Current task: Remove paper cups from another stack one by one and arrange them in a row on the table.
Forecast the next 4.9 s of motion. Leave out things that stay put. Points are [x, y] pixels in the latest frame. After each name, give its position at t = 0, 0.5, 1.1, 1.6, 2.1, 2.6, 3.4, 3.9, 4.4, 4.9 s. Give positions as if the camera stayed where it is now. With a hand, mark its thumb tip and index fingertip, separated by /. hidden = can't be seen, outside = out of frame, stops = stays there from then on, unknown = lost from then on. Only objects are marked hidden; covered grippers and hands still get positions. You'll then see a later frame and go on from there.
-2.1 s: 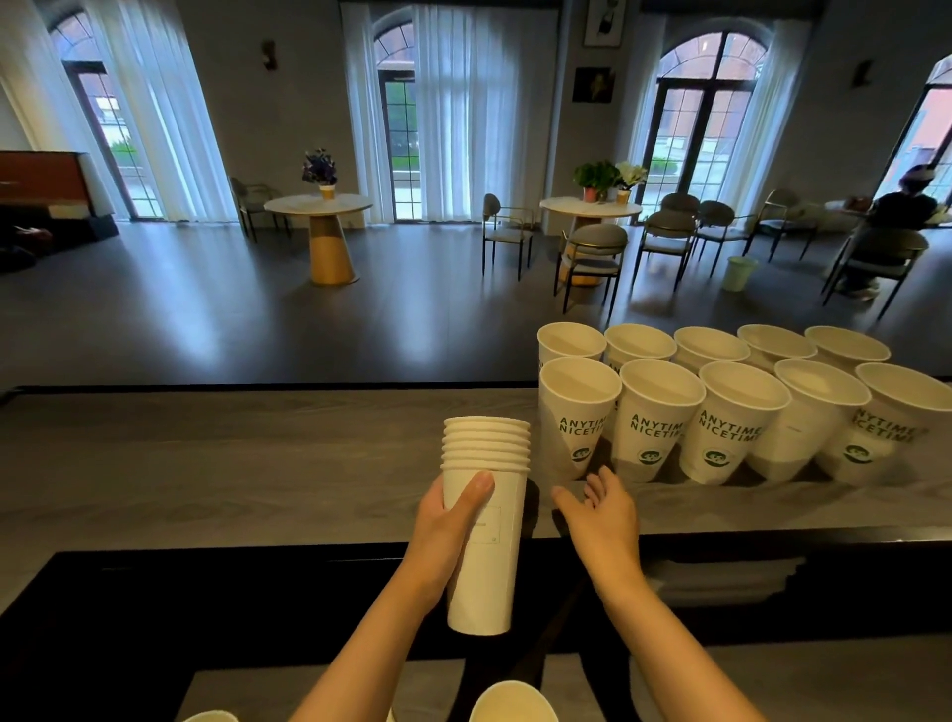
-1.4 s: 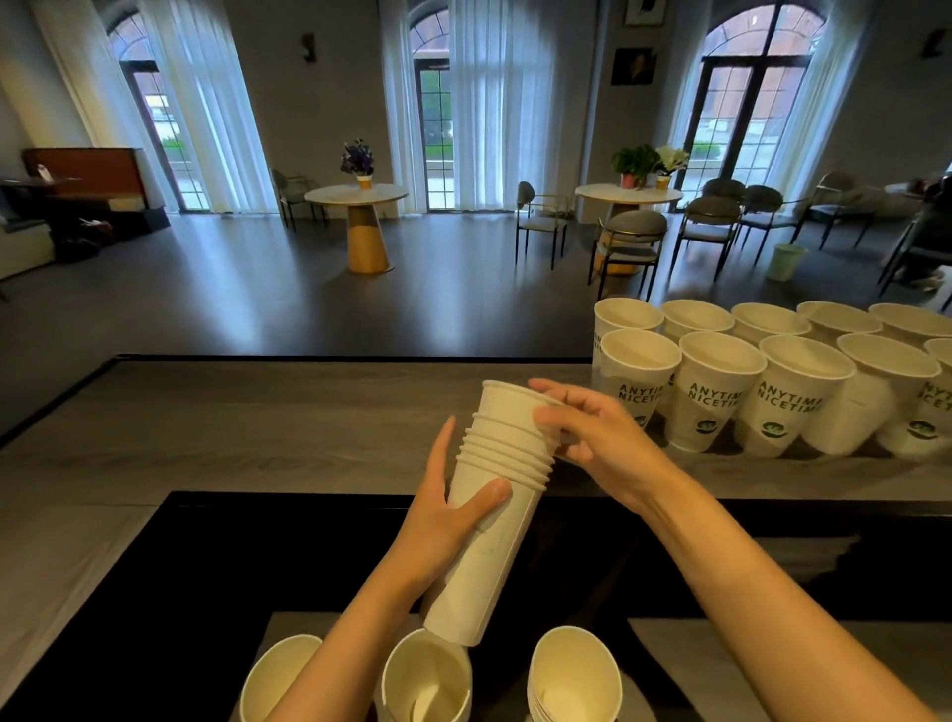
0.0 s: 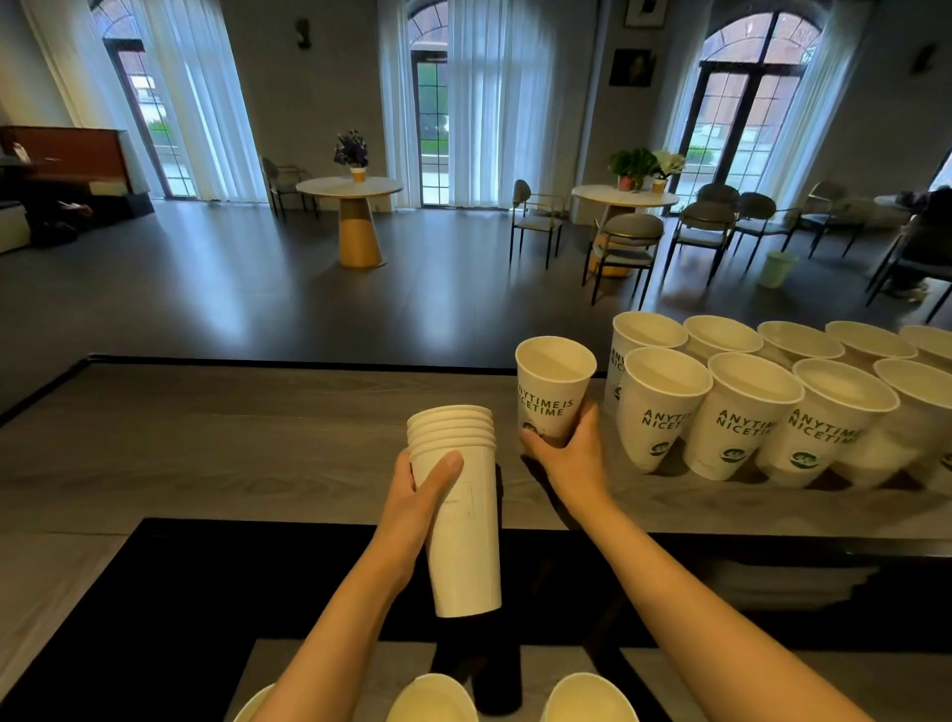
stack of white paper cups: [460, 511] [460, 507] [461, 519] [462, 519] [464, 528] [469, 551] [466, 546] stops
white paper cup with green print: [552, 390] [564, 370] [569, 362] [570, 360] [573, 337] stops
white paper cup with green print: hidden hidden hidden hidden [462, 428] [476, 396] [541, 373] [558, 414] [573, 401] [573, 400]
left hand: [469, 453]/[447, 441] [466, 448]/[452, 441] [469, 462]/[451, 443] [468, 464]/[451, 442] [487, 470]/[459, 444] [496, 507]/[456, 436] [487, 501]/[446, 442] [484, 493]/[454, 455] stops
right hand: [518, 436]/[565, 397] [538, 419]/[579, 396] [547, 402]/[573, 396] [542, 407]/[590, 391] [482, 429]/[468, 432] [495, 366]/[506, 360] [513, 399]/[548, 365] [512, 465]/[590, 400] [546, 456]/[585, 429] [552, 457]/[604, 423]

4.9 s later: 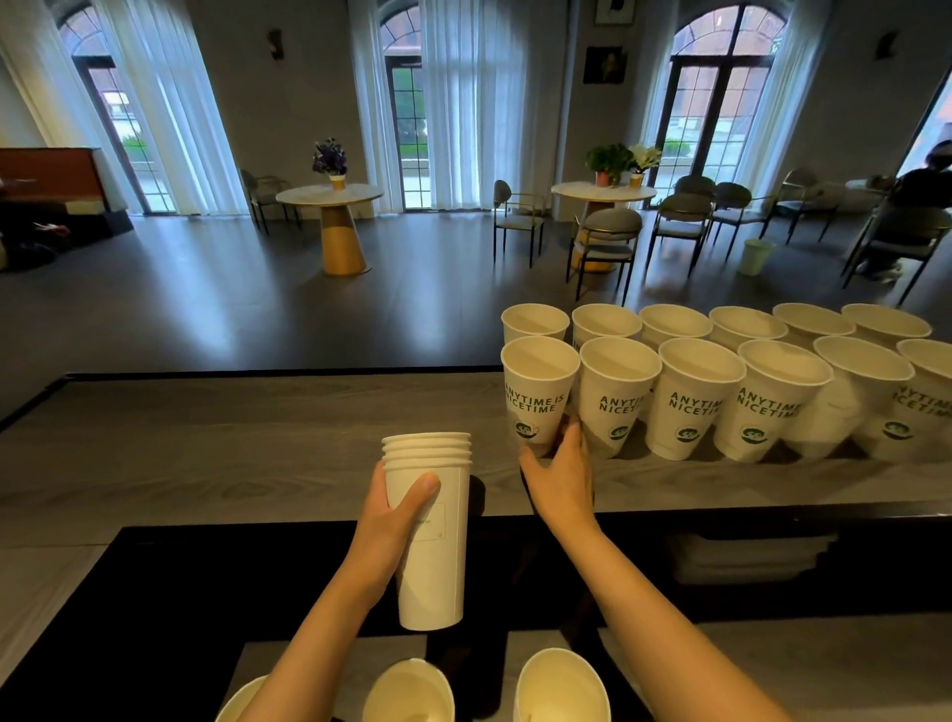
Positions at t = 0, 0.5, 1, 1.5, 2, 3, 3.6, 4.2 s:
stack of white paper cups: [430, 530] [434, 513] [378, 521] [329, 512] [344, 504] [339, 490] stops
white paper cup with green print: hidden hidden [273, 470] [170, 397] [209, 368] [368, 359] [386, 343] [385, 338]
left hand: [437, 482]/[423, 451] [446, 461]/[420, 447] [396, 463]/[385, 425] [359, 456]/[347, 405] [371, 445]/[355, 410] [328, 433]/[341, 418] [327, 432]/[342, 417] [338, 426]/[346, 422]
right hand: [519, 446]/[568, 412] [516, 447]/[506, 437] [417, 406]/[404, 411] [377, 368]/[384, 361] [346, 411]/[384, 379] [431, 415]/[478, 386] [450, 396]/[475, 386] [452, 416]/[496, 393]

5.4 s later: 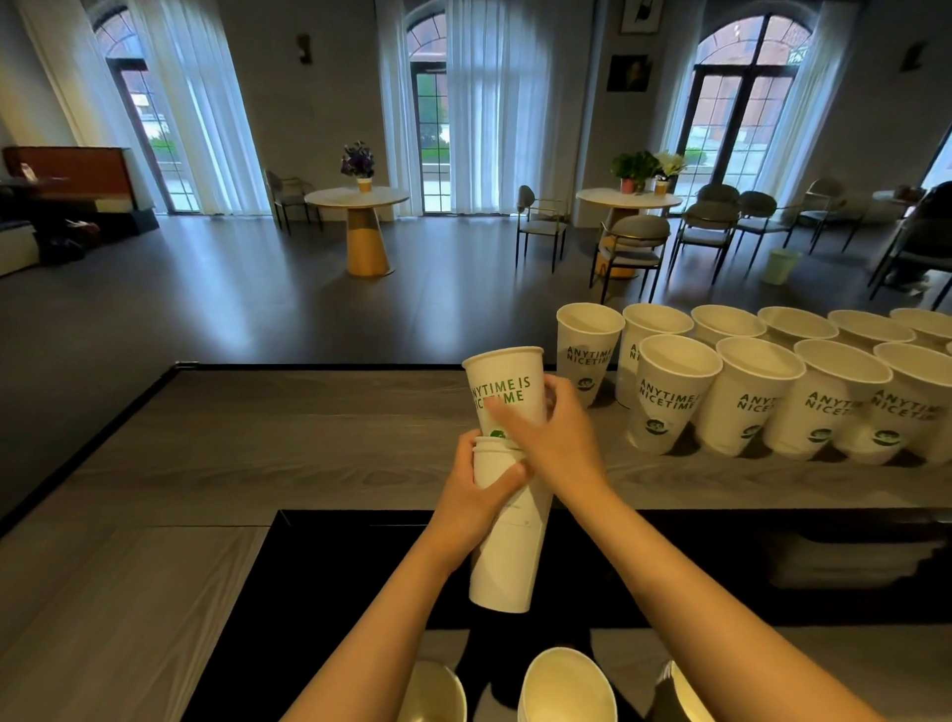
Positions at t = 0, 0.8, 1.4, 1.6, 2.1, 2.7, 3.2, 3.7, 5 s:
stack of white paper cups: [509, 524] [507, 517] [508, 515] [508, 516] [508, 518] [419, 550] [381, 555] [387, 555] [389, 542]
white paper cup with green print: [507, 395] [583, 399] [594, 390] stops
white paper cup with green print: hidden hidden hidden hidden hidden [434, 448] [408, 435] [417, 414] [513, 349]
left hand: [531, 464]/[505, 434] [520, 458]/[500, 429] [517, 458]/[499, 427] [516, 455]/[491, 419] [524, 453]/[506, 450] [460, 485]/[439, 454] [419, 504]/[393, 453] [439, 515]/[384, 442] [437, 501]/[369, 435]
right hand: [488, 397]/[528, 379] [546, 443]/[604, 402] [565, 439]/[603, 423] [566, 437]/[605, 421] [576, 447]/[610, 435] [473, 434]/[464, 443] [459, 404]/[470, 414] [401, 422]/[466, 374] [496, 387]/[533, 372]

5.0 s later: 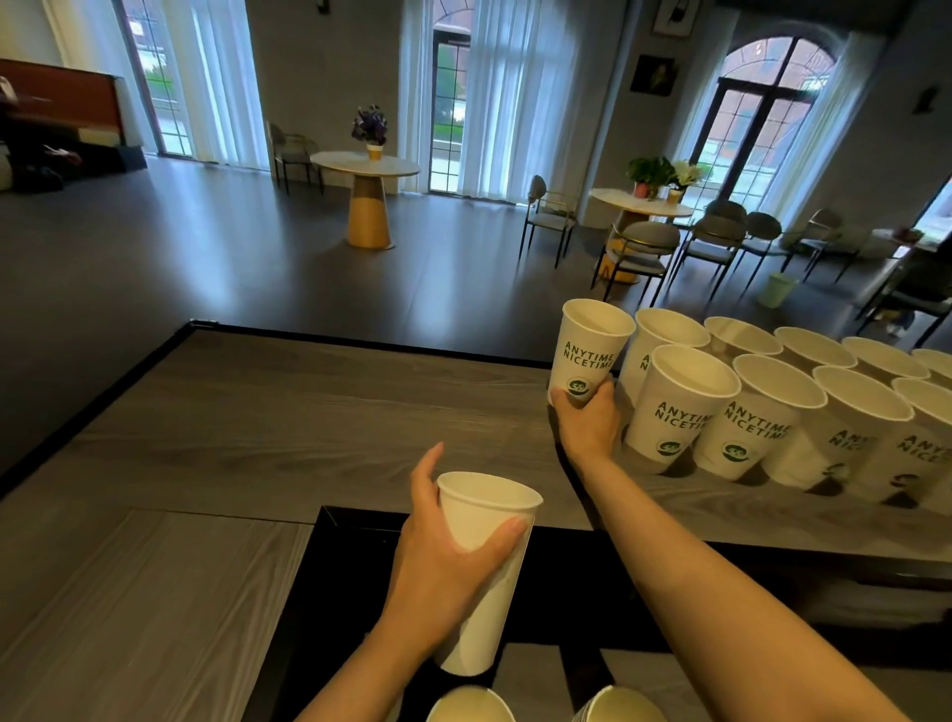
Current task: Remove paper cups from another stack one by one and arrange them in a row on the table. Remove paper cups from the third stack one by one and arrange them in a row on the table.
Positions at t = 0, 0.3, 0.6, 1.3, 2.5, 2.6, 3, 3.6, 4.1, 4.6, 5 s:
stack of white paper cups: [480, 570] [479, 572] [489, 570] [560, 406] [602, 395] stops
white paper cup with green print: [588, 351] [589, 354] [598, 323] stops
stack of green-printed paper cups: outside outside outside outside outside outside outside outside outside [563, 647] [468, 579]
left hand: [529, 523]/[439, 435] [517, 517]/[438, 436] [489, 505]/[454, 442] [433, 464]/[444, 454] [534, 581]/[535, 584] [534, 590]/[537, 591] [657, 688]/[683, 705] outside/[723, 691] [850, 645]/[810, 618] [551, 612]/[521, 566] [473, 542]/[479, 520]
right hand: [555, 390]/[593, 377] [558, 396]/[593, 385] [549, 436]/[549, 431] [523, 435]/[555, 406] [568, 482]/[611, 446] [585, 511]/[597, 476] [739, 650]/[733, 629] outside [913, 663]/[893, 617] [609, 520]/[604, 465] [526, 446]/[513, 449]

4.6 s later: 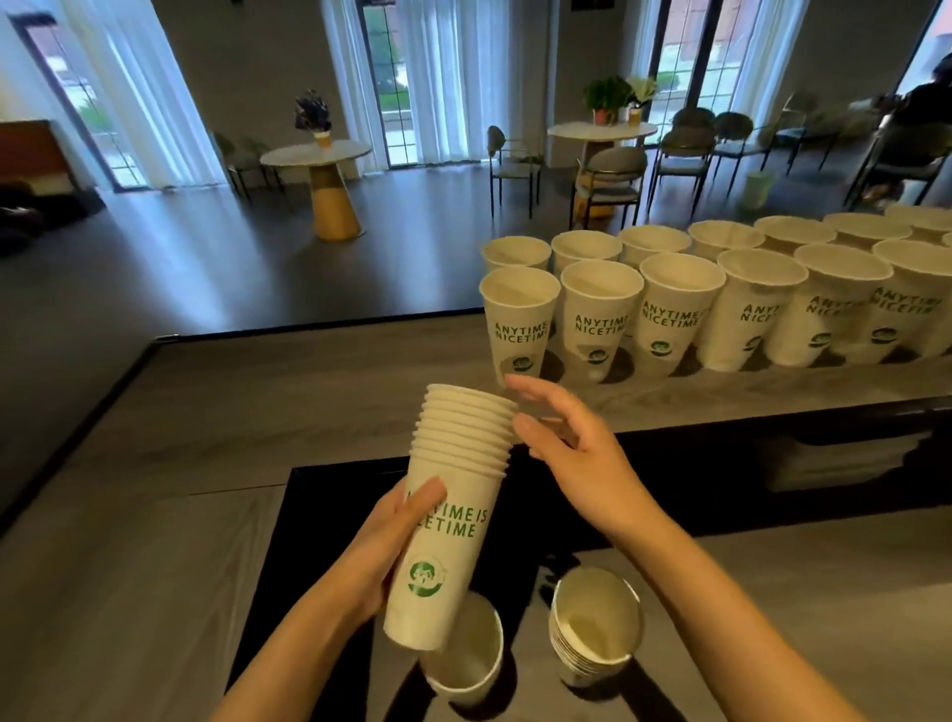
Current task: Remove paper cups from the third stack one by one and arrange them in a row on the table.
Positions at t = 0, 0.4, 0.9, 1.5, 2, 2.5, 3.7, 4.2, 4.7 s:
stack of green-printed paper cups: [448, 514] [387, 484] [381, 486] [368, 483] [363, 478] [362, 479] [370, 483] [362, 486] [349, 480]
white paper cup with green print: hidden [391, 370] [404, 343] [414, 288] [429, 308] [446, 293] [442, 264] stops
white paper cup with green print: hidden hidden hidden hidden hidden hidden [347, 374] [357, 334] [373, 283]
left hand: [456, 497]/[463, 480] [405, 464]/[420, 449] [407, 471]/[411, 434] [384, 445]/[405, 447] [376, 440]/[401, 444] [374, 441]/[400, 441] [383, 436]/[406, 444] [396, 458]/[401, 428] [377, 446]/[370, 426]
right hand: [513, 421]/[503, 376] [440, 376]/[426, 380] [414, 325]/[439, 324] [384, 304]/[445, 254] [412, 362]/[456, 330] [426, 342]/[471, 313] [415, 368]/[397, 376] [398, 313]/[423, 277] [366, 315]/[423, 265]

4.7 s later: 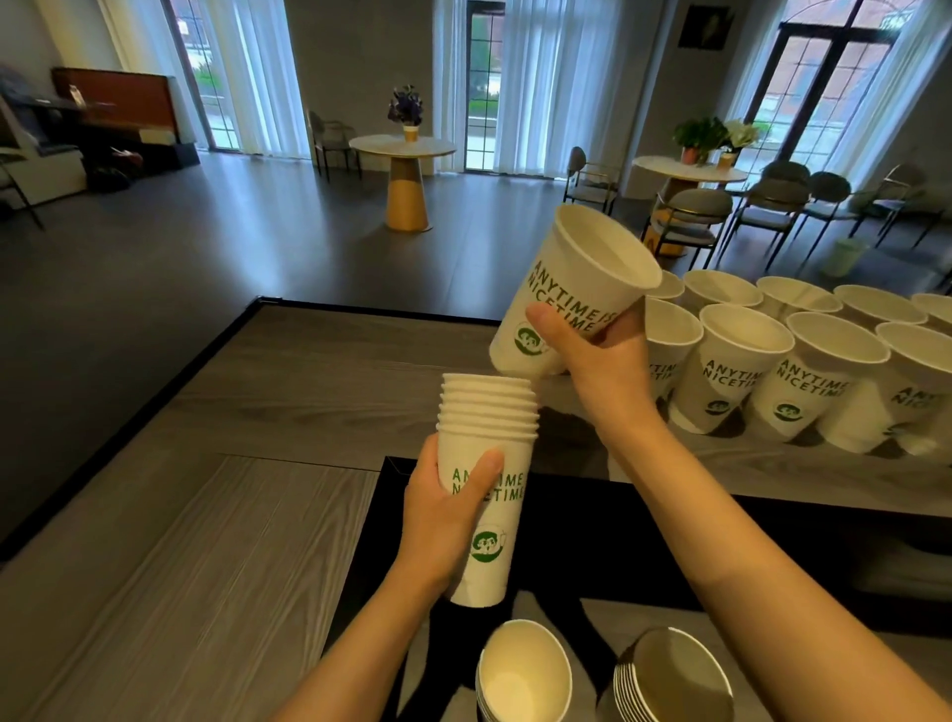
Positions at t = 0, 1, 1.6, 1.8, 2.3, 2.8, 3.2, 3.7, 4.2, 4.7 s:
stack of green-printed paper cups: [485, 490] [469, 478] [470, 478] [461, 473] [434, 479] [430, 484] [406, 472] [400, 438] stops
white paper cup with green print: [568, 292] [564, 349] stops
white paper cup with green print: hidden hidden hidden hidden [430, 362] [424, 325] [433, 277] [479, 315] [494, 304] [494, 305]
left hand: [504, 457]/[481, 432] [470, 436]/[465, 421] [472, 439]/[468, 423] [467, 442]/[458, 425] [439, 437]/[434, 410] [437, 437]/[431, 403] [397, 429]/[408, 404] [382, 399]/[389, 391] [388, 390]/[398, 392] [393, 397]/[406, 387]
right hand: [524, 321]/[575, 279] [521, 397]/[575, 364] [532, 421]/[581, 382] [535, 431]/[590, 397] [467, 360]/[459, 378] [408, 286]/[427, 302] [406, 263]/[451, 241] [440, 319]/[512, 293] [453, 346]/[507, 323] [455, 351]/[521, 339]

